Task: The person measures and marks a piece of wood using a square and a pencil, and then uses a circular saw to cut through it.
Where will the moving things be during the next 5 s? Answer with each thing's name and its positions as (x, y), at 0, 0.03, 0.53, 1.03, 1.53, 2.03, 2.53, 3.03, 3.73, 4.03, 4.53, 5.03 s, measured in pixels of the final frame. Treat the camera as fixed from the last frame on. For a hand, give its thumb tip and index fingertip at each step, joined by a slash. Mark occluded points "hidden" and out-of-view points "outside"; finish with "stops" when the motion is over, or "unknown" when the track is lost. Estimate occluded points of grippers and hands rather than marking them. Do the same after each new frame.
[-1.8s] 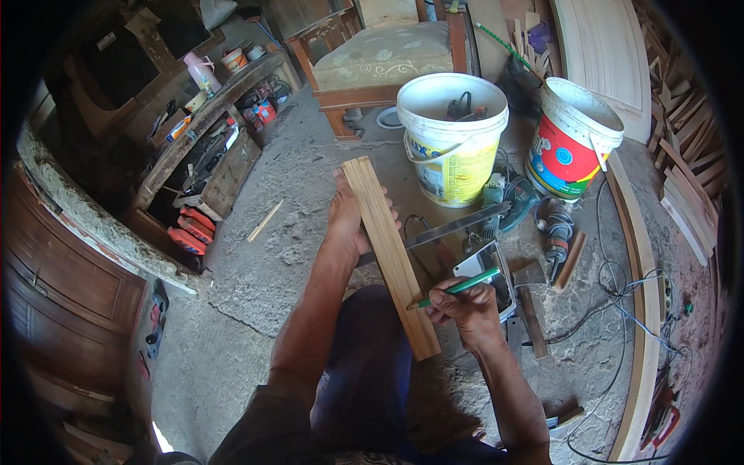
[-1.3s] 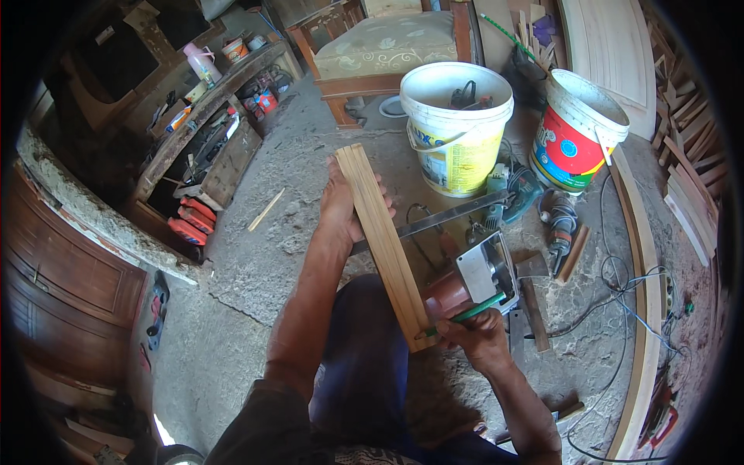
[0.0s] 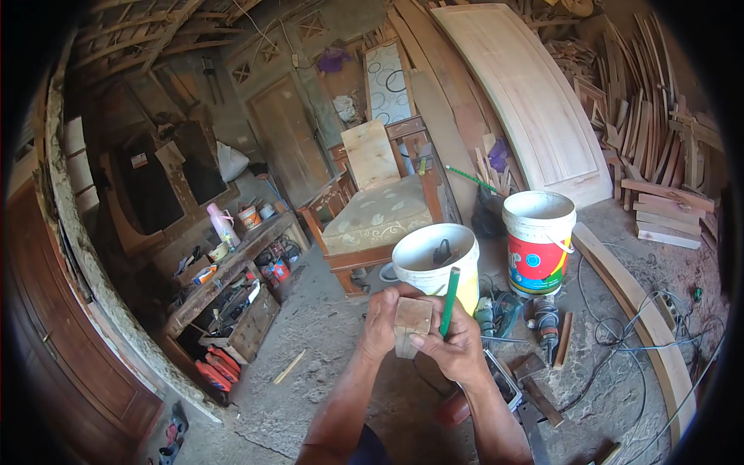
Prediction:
wooden block: (412, 324) (413, 322) (390, 319) (393, 316) (398, 316) (399, 315) (401, 314) (398, 320) (402, 321) stops
green carpenter pencil: (449, 301) (452, 300) (420, 305) (418, 303) (421, 302) (421, 303) (423, 301) (461, 300) (479, 309) (472, 311) (467, 311) (465, 310)
thin steel ruler: (494, 339) (493, 339) (463, 340) (459, 331) (463, 328) (463, 327) (466, 329) hidden hidden hidden hidden hidden
left hand: (382, 287)/(421, 300) (380, 286)/(418, 298) (356, 302)/(397, 312) (356, 300)/(394, 305) (364, 298)/(397, 303) (365, 298)/(400, 302) (369, 298)/(398, 301) (362, 302)/(395, 304) (366, 302)/(405, 307) (369, 302)/(404, 306) (368, 302)/(405, 303) (375, 298)/(405, 299)
right hand: (410, 340)/(417, 301) (411, 337)/(418, 300) (388, 338)/(394, 309) (394, 332)/(399, 298) (398, 330)/(404, 297) (400, 329)/(406, 297) (403, 327)/(408, 303) (454, 299)/(430, 292) (450, 306)/(452, 309) (446, 307)/(440, 308) (442, 309)/(436, 306) (439, 308)/(436, 305)

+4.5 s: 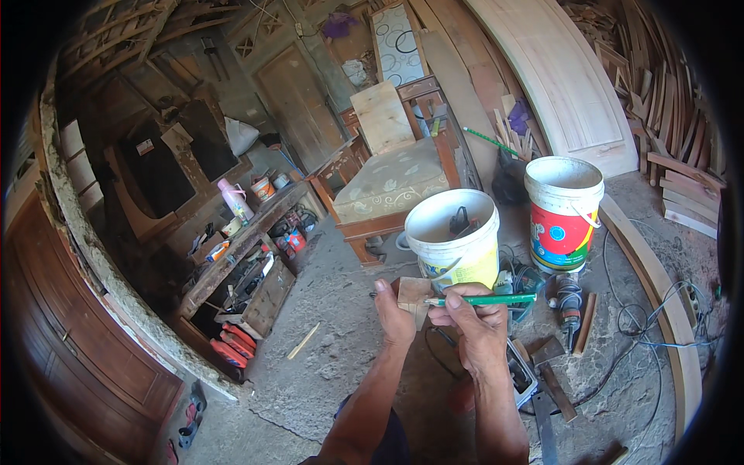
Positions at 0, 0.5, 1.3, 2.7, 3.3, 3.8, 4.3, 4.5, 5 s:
wooden block: (414, 301) (416, 302) (430, 320) (420, 303) stops
left hand: (372, 281)/(414, 282) (380, 277)/(415, 277) (396, 274)/(431, 275) (399, 290)/(423, 292) stops

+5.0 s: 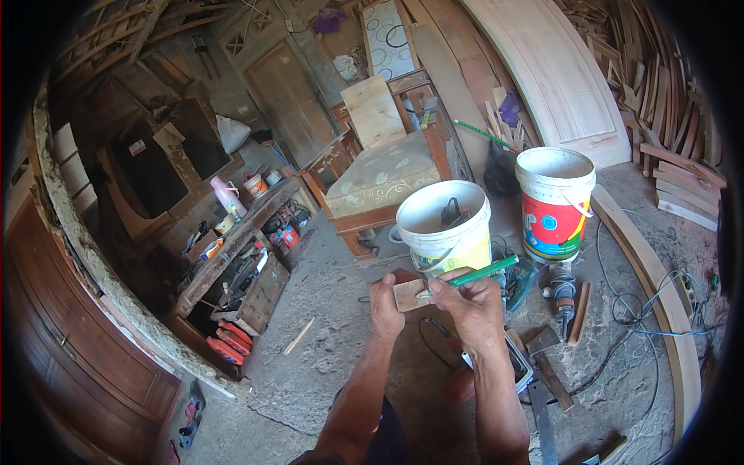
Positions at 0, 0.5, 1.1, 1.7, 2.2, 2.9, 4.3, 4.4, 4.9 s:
wooden block: (410, 294) (420, 315) (420, 312) (415, 308) (409, 306) (409, 304) (417, 305) (423, 309) (416, 313)
green carpenter pencil: (471, 276) (480, 289) (479, 287) (483, 288) (481, 289) (497, 293) (443, 326) (451, 325) (478, 303)
left hand: (388, 280)/(413, 283) (391, 273)/(418, 272) (386, 279)/(411, 274) (383, 284)/(393, 273) (391, 287)/(404, 285) (383, 281)/(418, 292) (390, 284)/(410, 286) (387, 276)/(419, 285) (368, 286)/(414, 283)
right hand: (434, 283)/(433, 284) (441, 294)/(444, 286) (442, 292)/(443, 285) (448, 291)/(446, 284) (453, 287)/(445, 285) (464, 282)/(451, 279) (415, 327)/(423, 290) (421, 324)/(428, 290) (448, 296)/(440, 268)

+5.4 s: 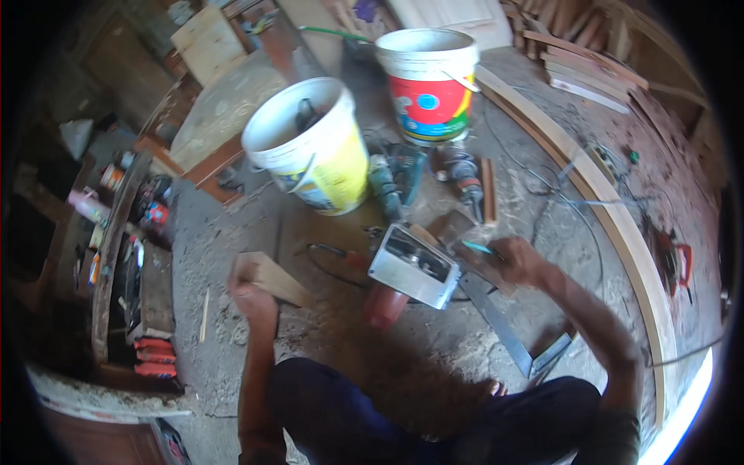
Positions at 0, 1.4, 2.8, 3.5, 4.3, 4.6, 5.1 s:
wooden block: (270, 279) (307, 323) (308, 328) (312, 329) stops
green carpenter pencil: (480, 249) (397, 246) (363, 264) (365, 267) (364, 246) (372, 322) (350, 341)
metal try square: (502, 329) (410, 252) (372, 262) (376, 263) (363, 267) (381, 259) (374, 259)
thin steel ruler: hidden (286, 270) (270, 276) (275, 277) stops
left hand: (233, 275)/(249, 255) (320, 327)/(316, 305) (301, 297)/(311, 303) (308, 303)/(311, 309) stops
right hand: (488, 259)/(487, 254) (414, 252)/(398, 241) (373, 263)/(366, 251) (379, 262)/(359, 253) (362, 252)/(353, 239) (336, 324)/(349, 323) (331, 334)/(322, 328)

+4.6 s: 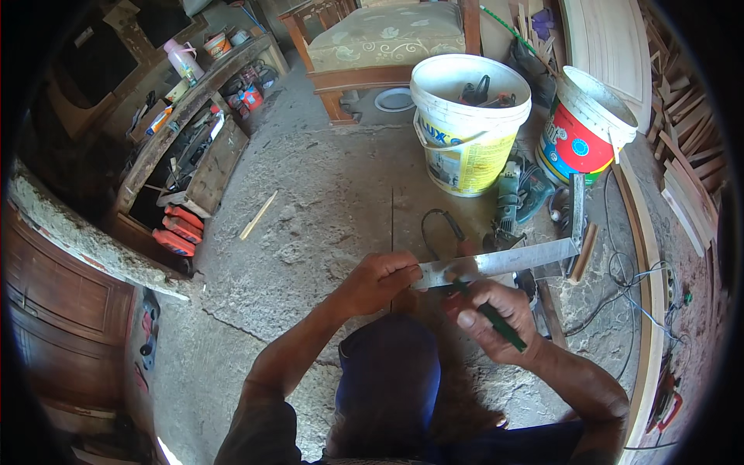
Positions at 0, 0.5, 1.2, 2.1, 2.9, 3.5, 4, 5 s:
wooden block: (405, 299) (404, 300) (405, 301) (405, 301) (402, 298) (403, 265) (432, 221) (483, 212)
green carpenter pencil: (498, 322) (455, 330) (454, 328) (456, 327) (543, 284) (599, 253) (666, 203) (599, 226)
metal try square: (500, 263) (495, 260) (493, 258) (489, 256) (521, 271) (498, 412) hidden hidden
thin steel ruler: (392, 229) (388, 230) (389, 231) (389, 230) (387, 234) (383, 226) (400, 98) (463, 69)
left hand: (415, 273)/(417, 280) (416, 275)/(415, 279) (417, 275)/(415, 280) (416, 274)/(414, 280) (393, 260)/(413, 288) (389, 226)/(413, 248) (420, 161)/(442, 188) (485, 148)/(488, 174)
right hand: (462, 309)/(469, 313) (435, 314)/(434, 306) (432, 311)/(432, 305) (432, 310)/(430, 303) (516, 274)/(523, 271) (490, 398)/(494, 394) (629, 201)/(603, 197) (563, 210)/(555, 208)

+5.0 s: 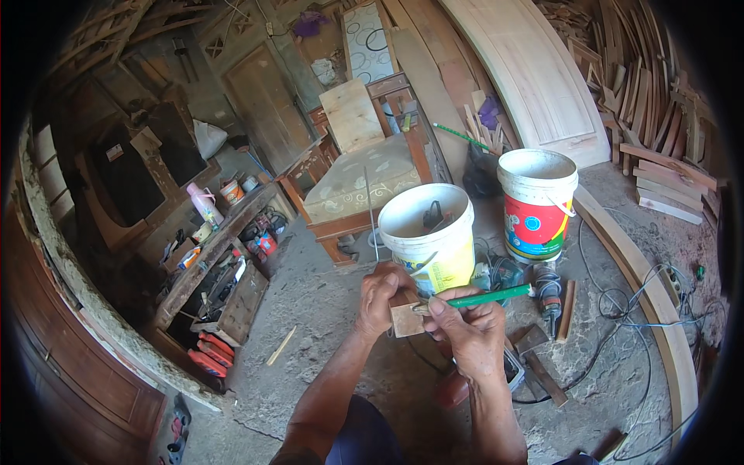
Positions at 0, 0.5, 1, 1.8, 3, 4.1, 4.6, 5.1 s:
wooden block: (407, 316) (405, 318) (409, 319) (403, 312) (415, 326) (423, 316) (381, 293) (371, 292)
green carpenter pencil: (477, 299) (479, 299) (482, 298) (471, 296) (505, 310) (524, 280) (441, 322) (437, 325)
thin steel ruler: (373, 230) (370, 230) (372, 230) (362, 232) (439, 273) (416, 235) (362, 226) (356, 226)
left hand: (393, 278)/(411, 290) (393, 278)/(408, 292) (395, 279)/(411, 292) (389, 276)/(402, 288) (414, 286)/(429, 323) (437, 274)/(439, 265) (370, 256)/(373, 256) (367, 260)/(356, 248)
right hand: (435, 301)/(435, 300) (432, 303)/(435, 305) (435, 297)/(437, 299) (427, 297)/(429, 301) (486, 295)/(486, 297) (493, 277)/(492, 276) (407, 332)/(407, 333) (404, 336)/(405, 339)

